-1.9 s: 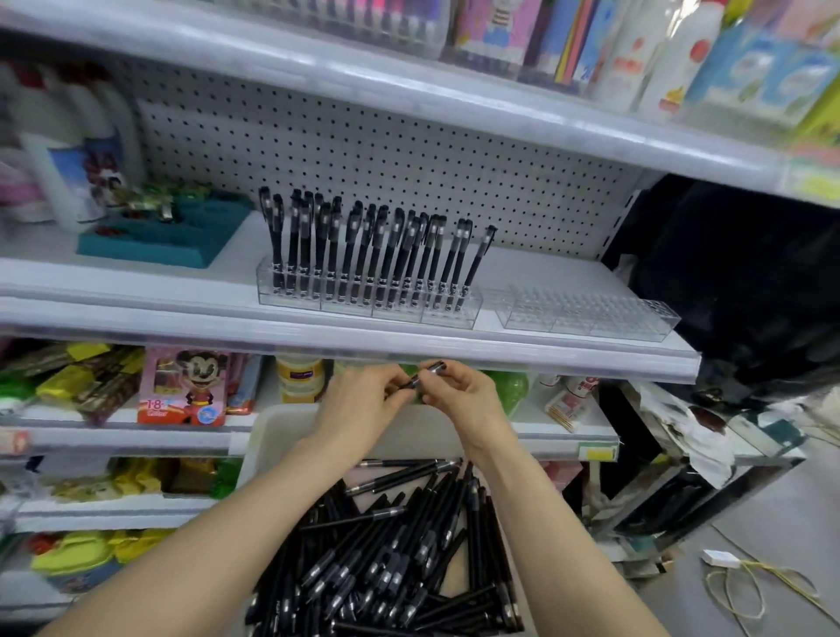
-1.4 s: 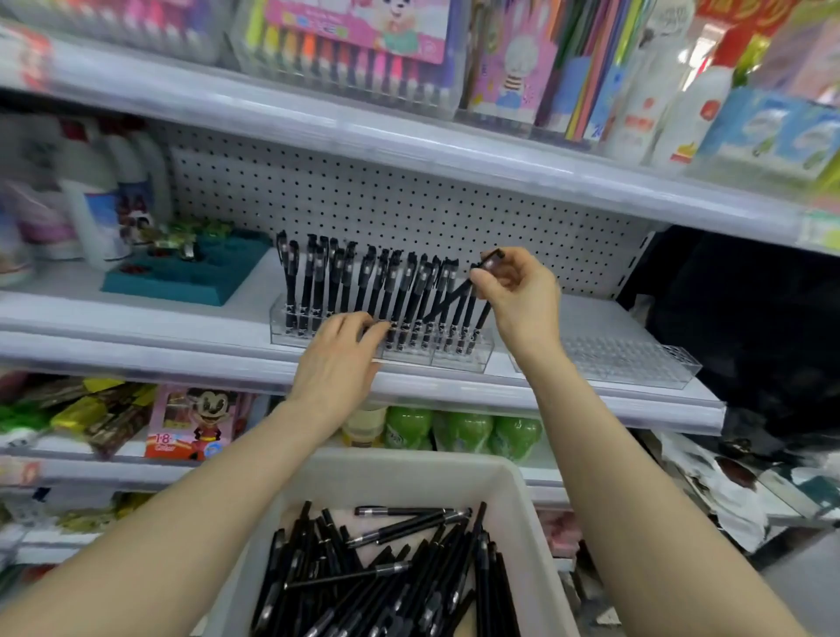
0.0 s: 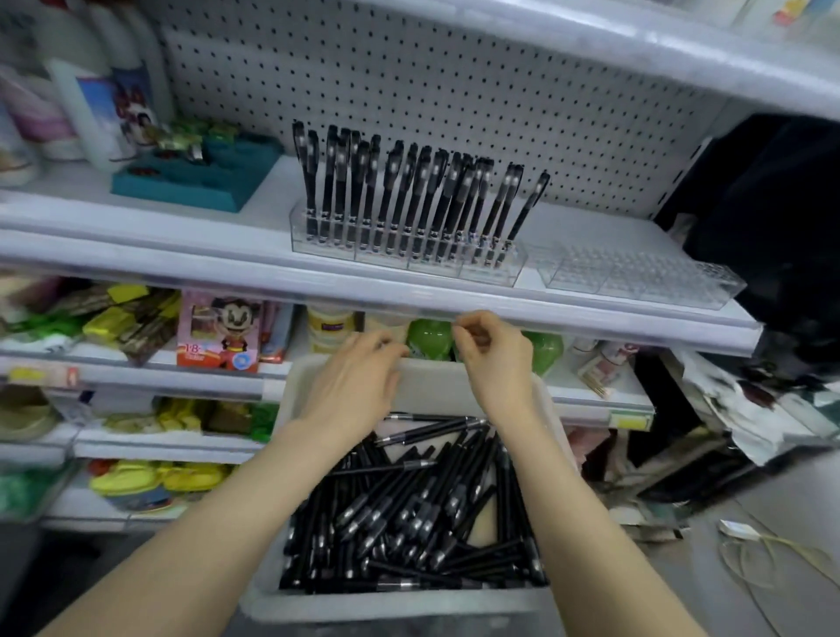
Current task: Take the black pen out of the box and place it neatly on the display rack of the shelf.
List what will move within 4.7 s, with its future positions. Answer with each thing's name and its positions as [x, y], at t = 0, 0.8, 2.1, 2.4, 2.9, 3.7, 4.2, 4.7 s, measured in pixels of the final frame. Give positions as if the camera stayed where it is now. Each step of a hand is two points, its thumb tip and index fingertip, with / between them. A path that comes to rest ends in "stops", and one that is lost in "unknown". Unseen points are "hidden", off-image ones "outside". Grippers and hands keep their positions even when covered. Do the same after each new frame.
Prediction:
black pen: [420, 432] [422, 404] [471, 208] hidden hidden hidden hidden hidden
black pen: [442, 431] [442, 431] [442, 431] [442, 431] [442, 431] [422, 411] [454, 347] [542, 193]
left hand: [397, 371]/[408, 346] [374, 425]/[381, 414] [394, 292]/[418, 232] [395, 289]/[417, 232] [407, 324]/[420, 283] [412, 413]/[409, 406] [424, 376]/[426, 385] [417, 272]/[427, 220]
right hand: [459, 330]/[454, 328] [432, 413]/[425, 410] [468, 213]/[472, 215] [468, 222]/[471, 232] [476, 328]/[469, 323] [428, 408]/[424, 403] [453, 340]/[465, 336] [554, 179]/[544, 188]

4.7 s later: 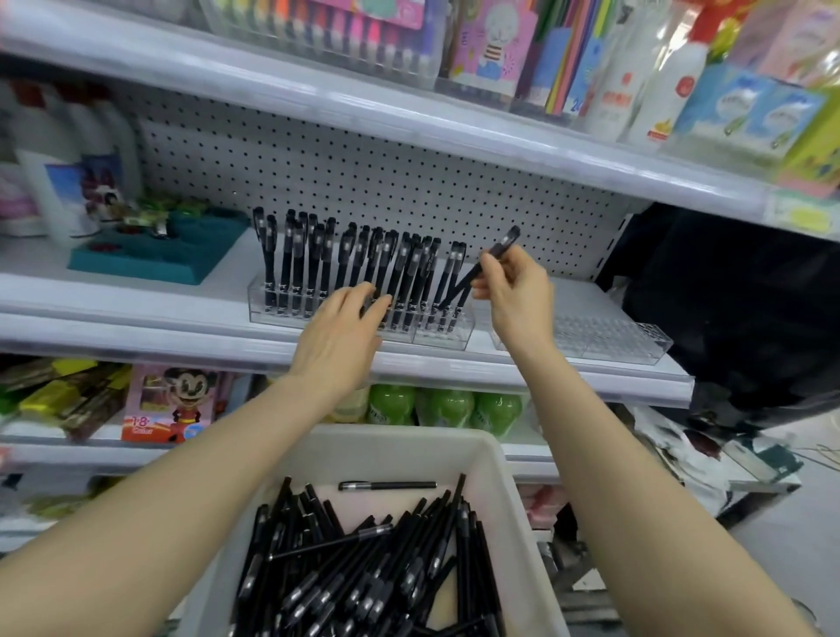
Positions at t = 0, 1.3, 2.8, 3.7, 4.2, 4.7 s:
black pen: [479, 268] [438, 280] hidden hidden hidden hidden
black pen: [387, 485] [387, 485] [436, 374] [443, 291] [445, 287] hidden
left hand: [372, 338]/[380, 291] [373, 359]/[380, 319] [379, 346]/[389, 301] [370, 356]/[380, 306] [370, 359]/[385, 300] [365, 490]/[371, 476]
right hand: [489, 256]/[481, 264] [453, 320]/[450, 312] [435, 390]/[435, 384] [439, 295]/[442, 305] [450, 299]/[456, 294] [419, 476]/[418, 471]

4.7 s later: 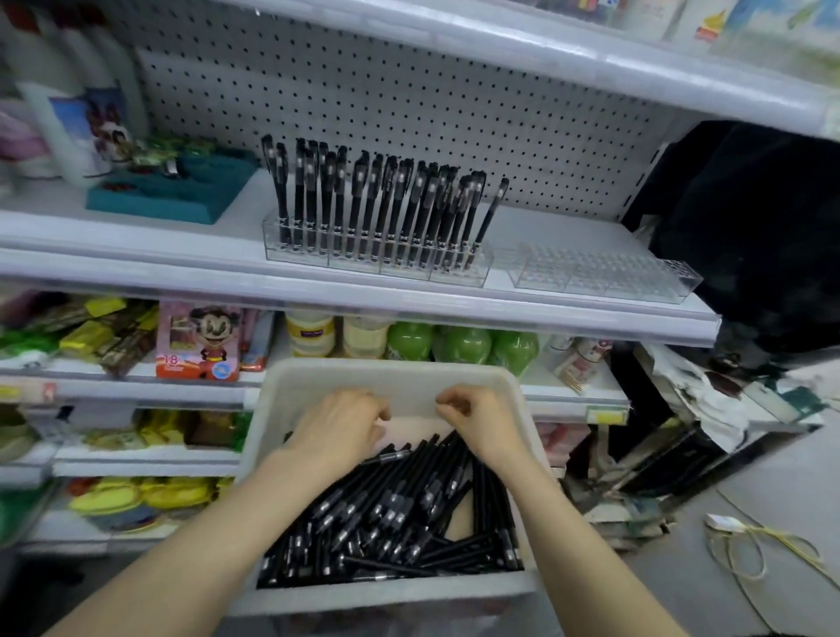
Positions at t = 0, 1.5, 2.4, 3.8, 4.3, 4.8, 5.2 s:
black pen: [365, 462] [507, 183] hidden hidden hidden hidden hidden
black pen: hidden hidden hidden [397, 445] [444, 351] [521, 192] [487, 221]
left hand: [386, 419]/[390, 407] [403, 285]/[409, 245] [402, 288]/[415, 234] [357, 446]/[359, 403] [384, 309]/[408, 263] [370, 292]/[412, 236] [370, 291]/[416, 233]
right hand: [437, 409]/[436, 405] [529, 159]/[519, 159] [483, 255]/[478, 245] [409, 456]/[399, 434] [443, 355]/[441, 343] [523, 193]/[518, 205] [486, 228]/[485, 237]

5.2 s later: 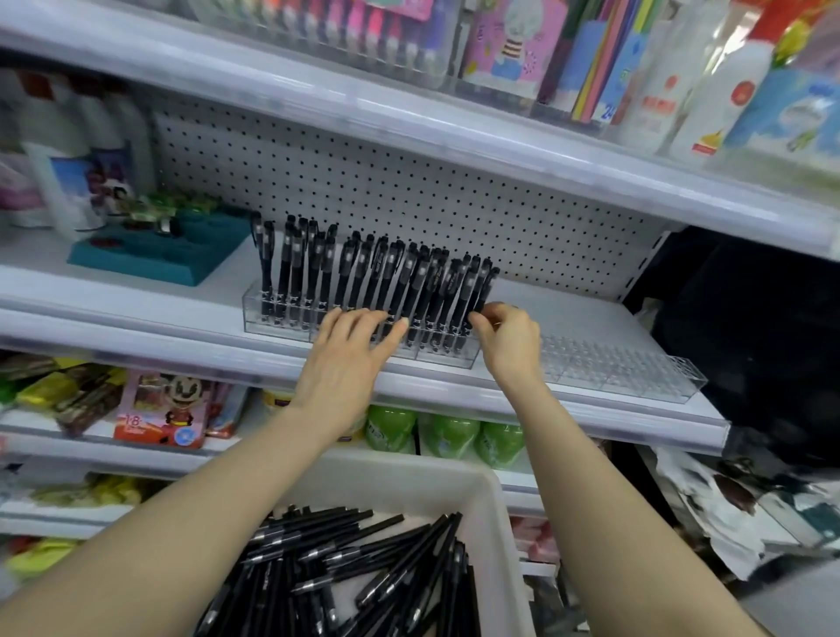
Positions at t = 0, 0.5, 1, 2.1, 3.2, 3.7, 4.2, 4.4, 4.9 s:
black pen: hidden hidden [350, 543] [335, 329] [272, 273] hidden hidden hidden hidden
black pen: hidden hidden hidden hidden hidden hidden [341, 522] [339, 529] [345, 458]
left hand: [347, 370]/[400, 314] [367, 375]/[398, 316] [307, 530]/[316, 495] [239, 321]/[242, 284] [234, 314]/[242, 291] [283, 430]/[299, 413] [328, 576]/[320, 560] [329, 548]/[320, 550] [328, 457]/[328, 431]
right hand: [476, 313]/[475, 320] [479, 320]/[490, 309] [374, 544]/[370, 532] [332, 323]/[335, 320] [265, 274]/[274, 279] [358, 448]/[354, 453] [378, 507]/[373, 516] [379, 487]/[373, 493] [354, 466]/[345, 453]

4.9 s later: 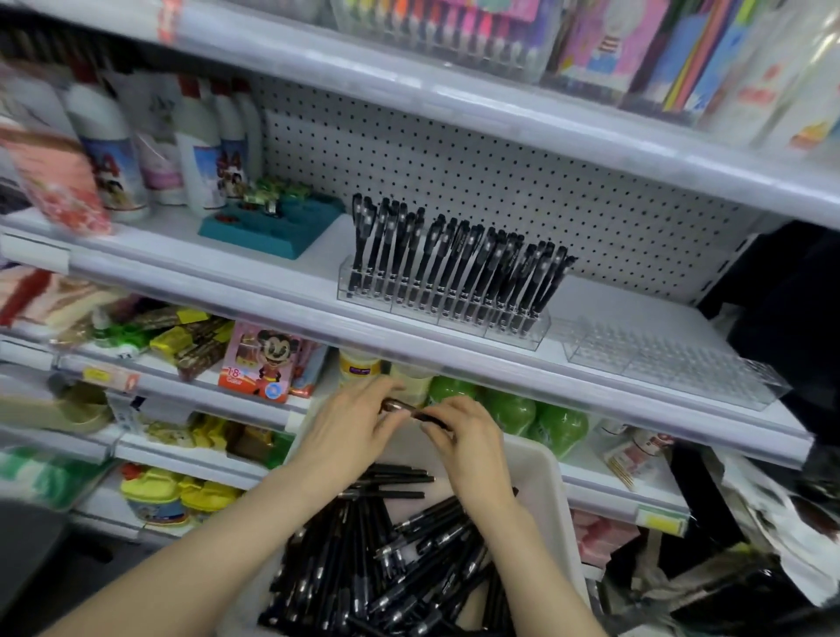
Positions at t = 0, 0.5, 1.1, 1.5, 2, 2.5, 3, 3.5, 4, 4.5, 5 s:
black pen: [417, 414] [415, 249] [363, 246] [363, 243] hidden hidden hidden hidden hidden hidden hidden
black pen: hidden hidden hidden hidden [377, 476] [389, 479] [398, 449] [431, 414] [434, 257] [395, 219] [387, 247]
left hand: [405, 409]/[405, 388] [332, 295]/[349, 257] [324, 296]/[350, 259] [322, 292]/[351, 256] [361, 355]/[382, 333] [366, 494]/[384, 475] [386, 459]/[386, 450] [399, 382]/[400, 353] [327, 312]/[354, 262] stops
right hand: [423, 423]/[417, 411] [417, 246]/[413, 255] [364, 244]/[367, 257] [367, 250]/[370, 255] [435, 398]/[431, 397] [453, 485]/[446, 486] [452, 448]/[432, 431] [434, 425]/[432, 414] [434, 265]/[440, 259] [395, 224]/[397, 230] [382, 251]/[384, 263]

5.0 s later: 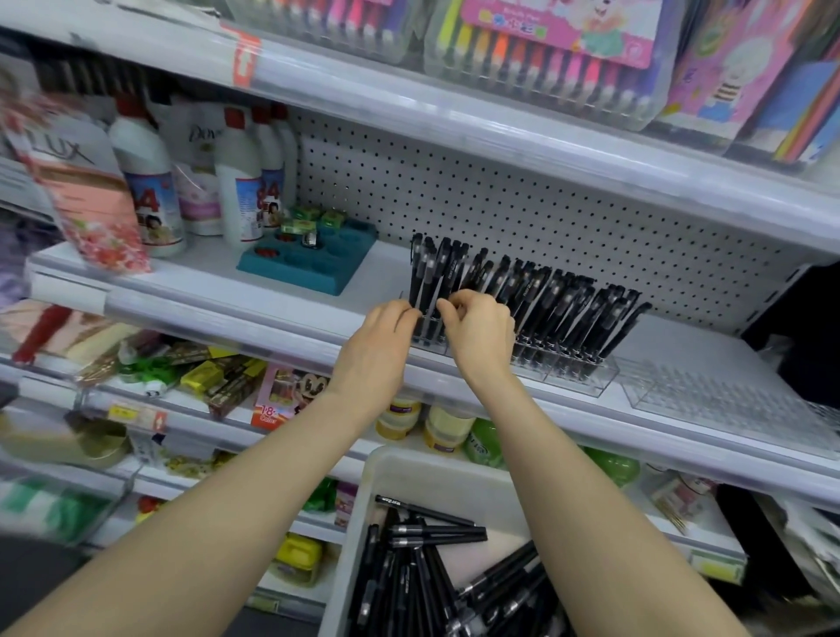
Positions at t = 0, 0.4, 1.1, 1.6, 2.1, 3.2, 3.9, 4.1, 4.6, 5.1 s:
black pen: hidden [507, 575] [504, 587] [512, 531] [529, 356] [459, 308] hidden hidden hidden hidden
black pen: [424, 510] [424, 510] [424, 510] [424, 510] [424, 510] [424, 510] [414, 520] [425, 522] [496, 348] [487, 289]
left hand: [387, 355]/[414, 307] [396, 377]/[419, 329] [435, 543]/[455, 507] [480, 493]/[479, 478] [430, 355]/[444, 315] [394, 352]/[420, 306] [385, 363]/[416, 314] [386, 365]/[418, 314] [406, 351]/[437, 315] [409, 355]/[436, 317]
right hand: [443, 296]/[443, 307] [487, 372]/[481, 376] [503, 574]/[495, 561] [494, 523]/[496, 522] [511, 345]/[512, 341] [464, 309]/[462, 314] [430, 521]/[419, 513] [432, 534]/[430, 526] [498, 344]/[501, 350] [483, 282]/[488, 289]

